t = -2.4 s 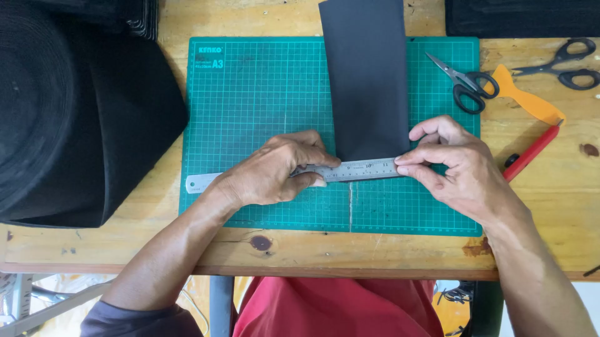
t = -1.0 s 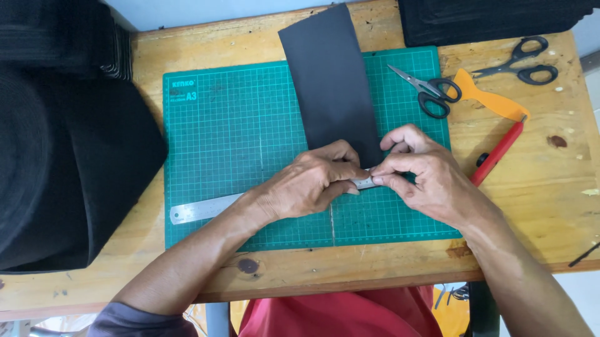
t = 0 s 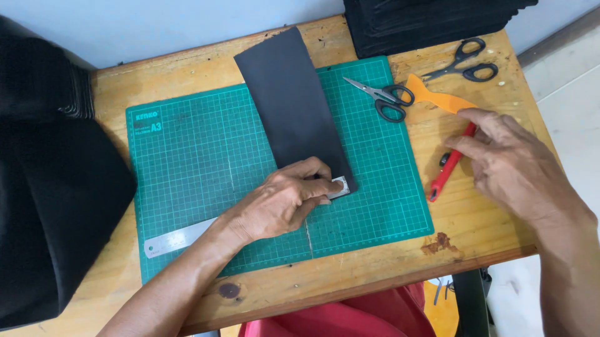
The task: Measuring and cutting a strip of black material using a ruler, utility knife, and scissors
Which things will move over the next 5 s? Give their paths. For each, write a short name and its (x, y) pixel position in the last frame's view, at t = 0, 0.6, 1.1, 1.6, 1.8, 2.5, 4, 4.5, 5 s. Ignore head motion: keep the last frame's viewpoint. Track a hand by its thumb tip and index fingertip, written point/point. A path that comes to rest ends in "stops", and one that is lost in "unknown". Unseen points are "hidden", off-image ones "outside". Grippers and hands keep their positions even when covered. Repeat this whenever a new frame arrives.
red utility knife: (452, 161) (505, 227) (410, 234) (403, 221) (396, 222) (378, 230) (379, 225) (370, 231) (437, 214)
right hand: (481, 154)/(446, 140) (466, 199)/(458, 185) (377, 211)/(373, 196) (371, 205)/(370, 190) (368, 204)/(365, 191) (357, 208)/(354, 193) (359, 206)/(359, 193) (358, 207)/(352, 195) (431, 187)/(446, 163)

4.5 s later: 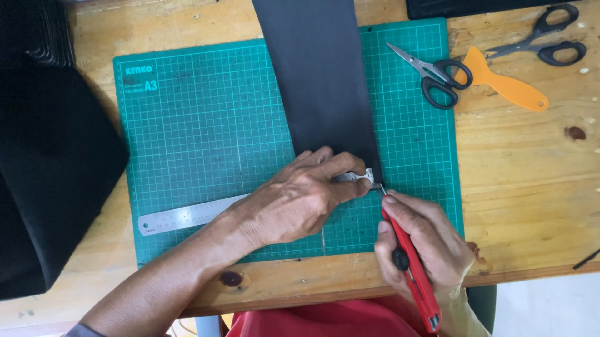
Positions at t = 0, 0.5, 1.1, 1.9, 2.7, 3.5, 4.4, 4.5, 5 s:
steel ruler: (257, 201) (258, 201) (259, 204) (247, 188) (234, 177) (235, 138) (240, 124) (242, 123) (258, 110)
strip of black material: (321, 81) (321, 81) (321, 81) (337, 100) (371, 194) stops
red utility knife: (411, 262) (487, 241) (521, 171) stops
left hand: (343, 195)/(368, 185) (341, 193)/(369, 188) (347, 194)/(372, 190) (335, 163)/(332, 147) (303, 164)/(292, 132) (287, 116)/(297, 100) (292, 102)/(309, 92) (296, 101)/(313, 93) (314, 97)/(327, 97)
right hand: (389, 216)/(383, 202) (479, 199)/(503, 173) (398, 190)/(390, 182) (423, 198)/(391, 195) (404, 174)/(405, 148) (380, 162)/(396, 122) (370, 121)/(377, 106) (375, 116)/(378, 110) (401, 113)/(401, 102)

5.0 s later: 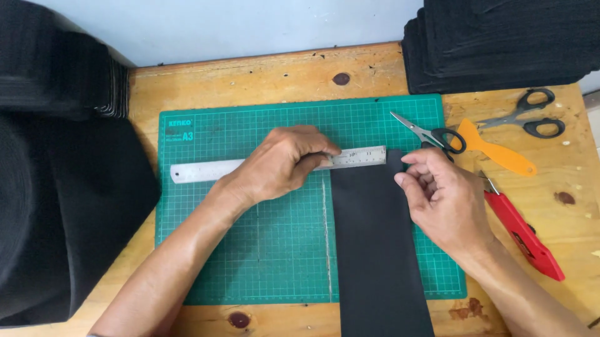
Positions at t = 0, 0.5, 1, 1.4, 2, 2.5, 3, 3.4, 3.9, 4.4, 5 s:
steel ruler: (279, 165) (281, 156) (285, 154) stops
left hand: (328, 157)/(339, 158) (316, 147)/(339, 145) (324, 148)/(342, 139) (325, 146)/(342, 140) (326, 147)/(343, 141) (311, 150)/(328, 141) (309, 160)/(319, 148) stops
right hand: (403, 174)/(403, 165) (398, 172)/(393, 153) (396, 171)/(394, 155) (397, 171)/(393, 155) (397, 173)/(398, 152) (397, 173)/(390, 155) stops

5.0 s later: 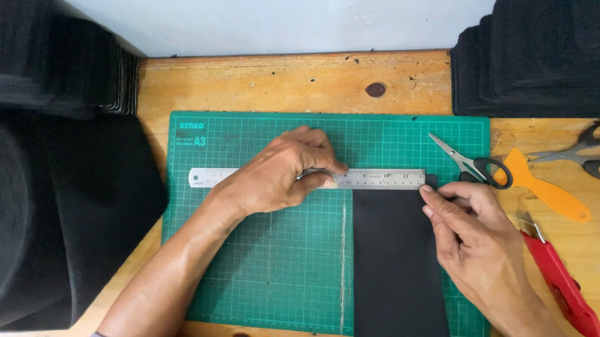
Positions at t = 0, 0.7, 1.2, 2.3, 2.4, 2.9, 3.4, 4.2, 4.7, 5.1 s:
red utility knife: (557, 279) (557, 279) (557, 279) (525, 269) (525, 268) (497, 263) outside (471, 119) (465, 120) (463, 121)
left hand: (334, 184)/(347, 174) (330, 182)/(346, 173) (389, 188)/(412, 186) (403, 211)/(405, 195) (404, 211)/(406, 196) (403, 212)/(405, 196) (404, 211)/(403, 201) (403, 210)/(421, 195) stops
right hand: (435, 208)/(423, 190) (435, 212)/(419, 190) (434, 212)/(423, 190) (535, 275)/(518, 236) (526, 272)/(509, 253) (558, 264)/(497, 243) (592, 227)/outside (445, 166)/(443, 127) (439, 168)/(438, 126) (438, 169)/(438, 127)

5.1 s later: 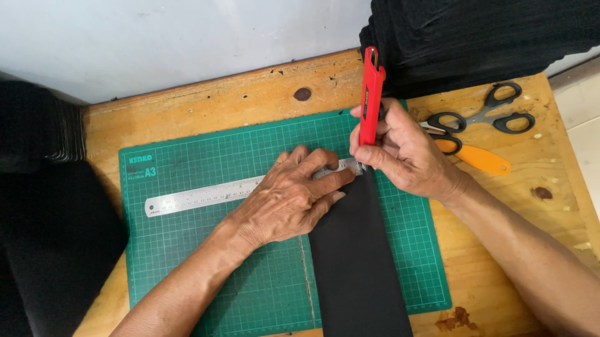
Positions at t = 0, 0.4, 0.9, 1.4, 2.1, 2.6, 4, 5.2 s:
steel ruler: (254, 187) (253, 187) (254, 187) (254, 187) (254, 187) (253, 188) (251, 190) (220, 170)
strip of black material: (357, 258) (357, 258) (357, 258) (357, 258) (357, 258) (357, 258) (360, 264) (313, 237)
red utility knife: (370, 104) (364, 105) (367, 101) (387, 92) (373, 104) (371, 102) (406, 140) (406, 140)
left hand: (340, 194)/(354, 174) (340, 193)/(354, 174) (340, 194)/(353, 173) (340, 194)/(354, 174) (339, 193)/(353, 174) (340, 195)/(352, 174) (339, 197)/(353, 177) (237, 144)/(229, 126)
right hand: (360, 150)/(353, 114) (354, 153)/(351, 119) (355, 152)/(354, 115) (364, 138)/(365, 106) (360, 152)/(355, 119) (356, 154)/(358, 116) (365, 171)/(365, 167) (349, 214)/(345, 213)

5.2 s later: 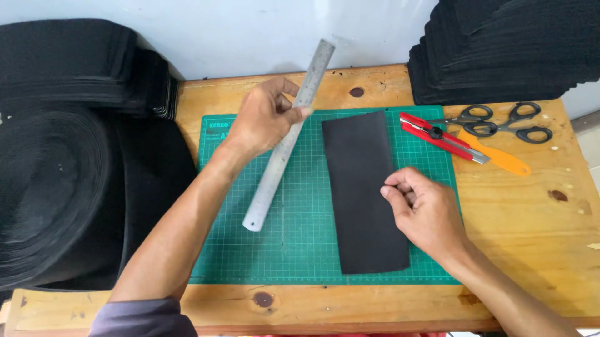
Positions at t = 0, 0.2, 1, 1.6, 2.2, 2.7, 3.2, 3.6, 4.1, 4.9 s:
steel ruler: (288, 137) (322, 178) (370, 200) (360, 205) (356, 200) (360, 201) (362, 202) (364, 200) stops
strip of black material: (365, 190) (365, 186) (352, 186) stops
left hand: (307, 116)/(302, 102) (335, 142)/(312, 118) (375, 196)/(366, 142) (357, 202)/(350, 150) (361, 199)/(353, 145) (366, 200)/(361, 144) (368, 217)/(360, 154) (369, 233)/(361, 151) (376, 244)/(364, 149) (372, 221)/(364, 146)
right hand: (388, 189)/(385, 186) (385, 184)/(382, 181) (385, 234)/(382, 203) (402, 227)/(395, 201) (399, 235)/(396, 213) (376, 239)/(372, 217) (380, 241)/(377, 218) (392, 264)/(386, 256) (389, 250)/(392, 252) (383, 251)/(393, 258)

